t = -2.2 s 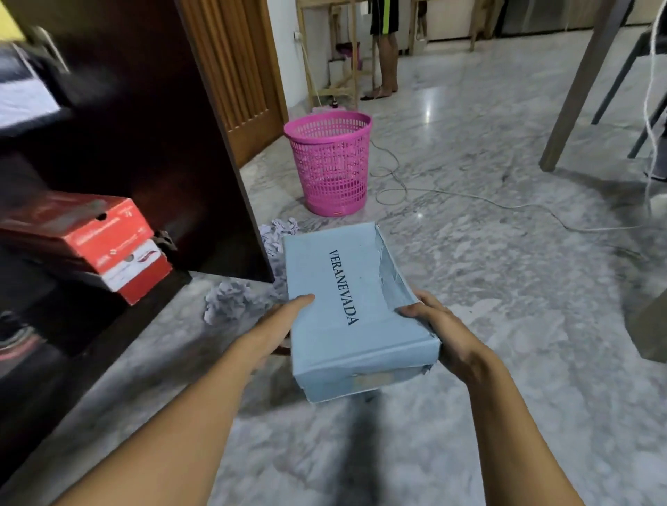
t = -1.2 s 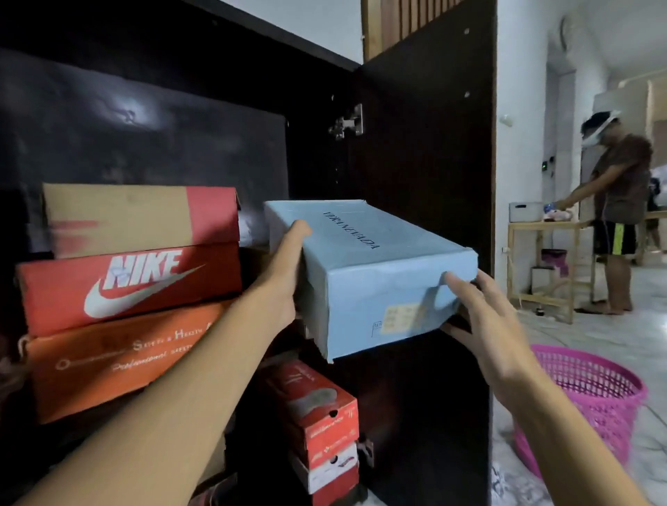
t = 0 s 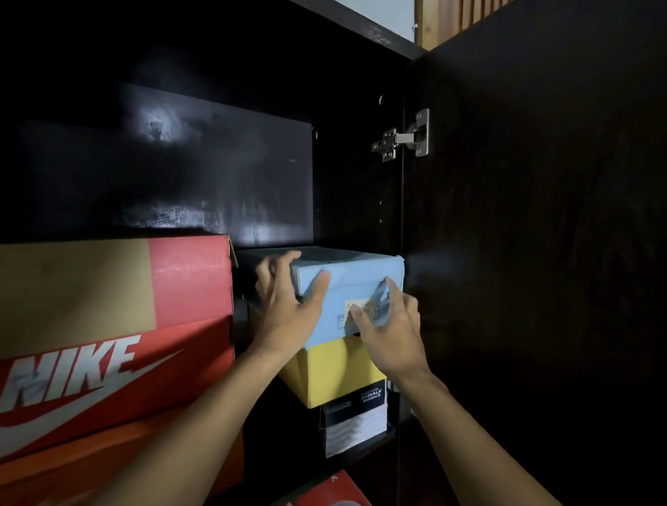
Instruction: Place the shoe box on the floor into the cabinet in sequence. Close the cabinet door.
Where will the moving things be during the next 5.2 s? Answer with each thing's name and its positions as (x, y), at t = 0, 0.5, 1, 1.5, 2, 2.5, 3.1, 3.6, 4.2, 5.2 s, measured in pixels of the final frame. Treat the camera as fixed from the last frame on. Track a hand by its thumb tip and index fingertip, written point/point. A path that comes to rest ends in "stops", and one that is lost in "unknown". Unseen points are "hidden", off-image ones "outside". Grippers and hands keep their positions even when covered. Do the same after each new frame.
light blue shoe box: (331, 292) (323, 286) (303, 301) (303, 301) (303, 301) hidden hidden hidden hidden hidden
dark wooden cabinet door: (537, 261) (537, 261) (537, 261) (518, 336) (352, 305) (325, 308) (328, 318) (350, 340) stops
left hand: (329, 273)/(301, 253) (316, 273)/(305, 261) (479, 257)/(466, 244) outside/(645, 168) (302, 251)/(286, 182) (232, 244)/(214, 206) (219, 283)/(214, 254) outside/(4, 340) unknown
right hand: (354, 303)/(389, 274) (354, 321)/(371, 292) outside (652, 381)/outside (259, 385)/(300, 298) (210, 355)/(246, 276) (233, 358)/(247, 306) (53, 493)/(19, 482) unknown

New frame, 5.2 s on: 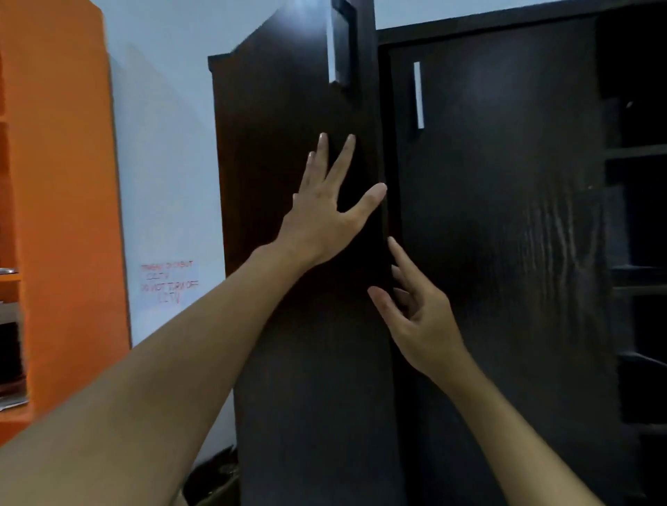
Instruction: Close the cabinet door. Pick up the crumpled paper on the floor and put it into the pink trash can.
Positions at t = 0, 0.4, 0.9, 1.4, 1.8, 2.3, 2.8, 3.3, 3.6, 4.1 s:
dark wooden cabinet door: (307, 271) (311, 266) (311, 251) (319, 316) (319, 316) (319, 316) hidden hidden hidden hidden
left hand: (382, 187)/(351, 131) (390, 228)/(364, 180) (375, 260)/(351, 210) (406, 329)/(392, 306) (568, 441)/(565, 425) outside outside outside outside outside
right hand: (373, 294)/(390, 238) (384, 291)/(403, 252) (387, 313)/(399, 270) (459, 364)/(464, 331) (606, 492)/(614, 453) outside outside unknown

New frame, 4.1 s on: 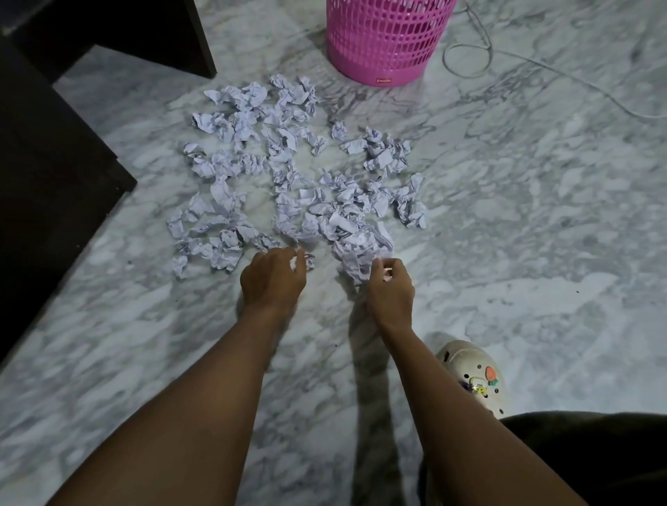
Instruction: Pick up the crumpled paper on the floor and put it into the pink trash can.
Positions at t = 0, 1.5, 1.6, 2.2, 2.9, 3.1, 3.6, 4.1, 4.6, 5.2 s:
bunch of crumpled white paper: (292, 265) (355, 262) (358, 261) (340, 256) (347, 295) (349, 289) (342, 267) (362, 245) (370, 233) (371, 233)
bunch of crumpled white paper: (386, 271) (385, 240) (386, 238) (406, 249) (381, 267) (397, 249) (388, 231) (379, 233) (426, 193) (395, 197)
left hand: (299, 249)/(293, 260) (363, 261)/(356, 224) (365, 264)/(357, 231) (344, 251)/(331, 259) (366, 313)/(348, 255) (363, 295)/(350, 265) (346, 274)/(333, 269) (362, 258)/(355, 241) (368, 245)/(369, 222) (367, 245)/(366, 237)
right hand: (380, 260)/(373, 269) (368, 237)/(383, 230) (373, 239)/(379, 238) (400, 253)/(397, 263) (381, 271)/(379, 263) (393, 258)/(388, 230) (360, 226)/(370, 237) (361, 243)/(372, 246) (419, 199)/(418, 190) (383, 211)/(388, 196)

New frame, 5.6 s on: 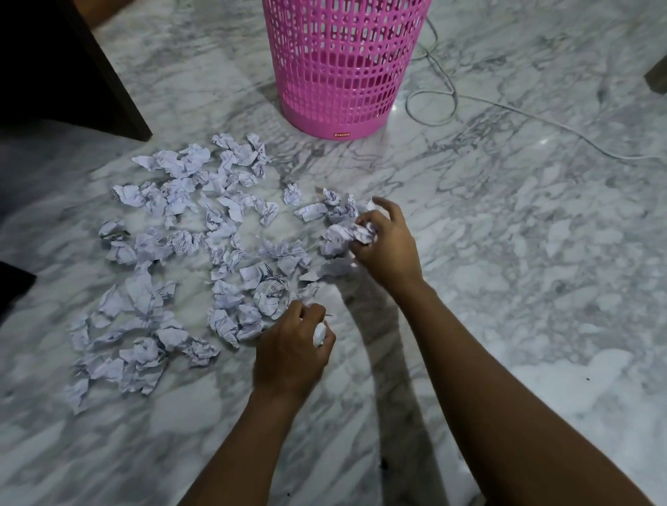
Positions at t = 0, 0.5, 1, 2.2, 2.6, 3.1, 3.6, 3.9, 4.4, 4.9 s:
bunch of crumpled white paper: (318, 333) (314, 302) (315, 299) (324, 280) (325, 279) (328, 279) (328, 243) (355, 263) (346, 272) (320, 117)
bunch of crumpled white paper: (352, 235) (342, 222) (338, 229) (372, 194) (386, 190) (311, 194) (324, 151) (363, 141) (358, 184) (374, 142)
left hand: (324, 327)/(323, 319) (322, 306)/(306, 287) (325, 297)/(305, 292) (341, 273)/(320, 276) (336, 271)/(324, 275) (334, 274)/(325, 272) (334, 244)/(329, 239) (369, 238)/(360, 218) (354, 242)/(348, 233) (334, 111)/(321, 106)
right hand: (353, 243)/(358, 226) (331, 229)/(349, 222) (313, 240)/(338, 229) (371, 202)/(380, 198) (381, 203)/(388, 196) (312, 207)/(318, 190) (321, 164)/(328, 154) (366, 147)/(368, 137) (356, 190)/(360, 183) (367, 153)/(377, 154)

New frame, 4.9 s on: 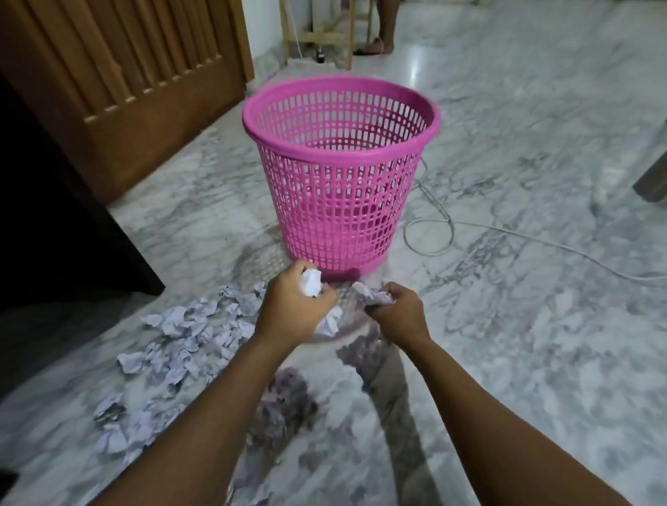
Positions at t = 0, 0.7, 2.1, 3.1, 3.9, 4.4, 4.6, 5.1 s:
pink plastic trash can: (340, 172) (340, 172) (370, 213) (338, 253) stops
bunch of crumpled white paper: (316, 297) (315, 118) hidden hidden hidden hidden hidden hidden
bunch of crumpled white paper: (373, 296) (363, 87) hidden hidden hidden hidden hidden hidden
bunch of crumpled white paper: hidden hidden hidden (277, 401) (216, 372) (150, 440) (113, 482) outside
bunch of crumpled white paper: hidden hidden hidden hidden outside outside outside (214, 461)
left hand: (329, 290)/(316, 287) (319, 82)/(293, 79) (328, 216)/(325, 171) (295, 414)/(286, 399) (228, 366)/(216, 375) (155, 448)/(152, 423) (124, 475)/(126, 471) outside
right hand: (368, 307)/(377, 308) (358, 102)/(365, 93) (401, 281)/(410, 275) (316, 346)/(315, 346) (275, 361)/(290, 356) outside outside (211, 457)/(207, 444)

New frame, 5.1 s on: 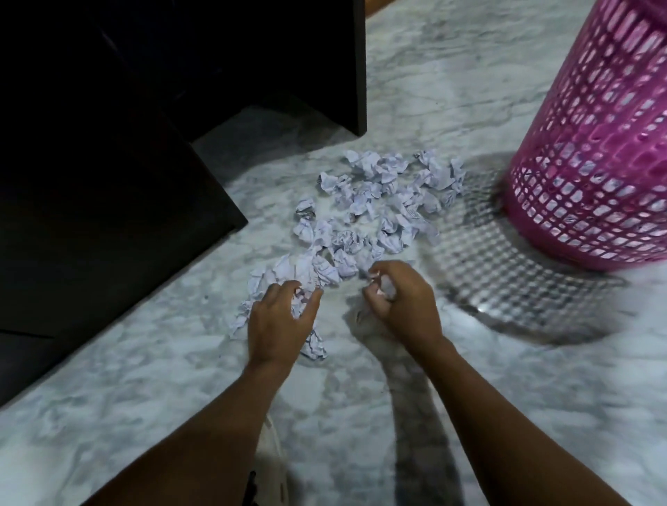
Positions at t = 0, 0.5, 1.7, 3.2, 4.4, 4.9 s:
bunch of crumpled white paper: (297, 303) (309, 316) (247, 294) (228, 241) (262, 318) (269, 309)
bunch of crumpled white paper: (382, 285) (361, 271) (326, 265) (281, 275) (310, 355) (327, 309)
left hand: (316, 293)/(299, 290) (343, 322)/(317, 301) (255, 289)/(246, 276) (251, 245)/(238, 242) (266, 324)/(258, 318) (269, 316)/(266, 310)
right hand: (375, 283)/(374, 272) (346, 282)/(355, 266) (304, 278)/(318, 252) (272, 273)/(284, 269) (318, 387)/(321, 363) (335, 316)/(331, 302)

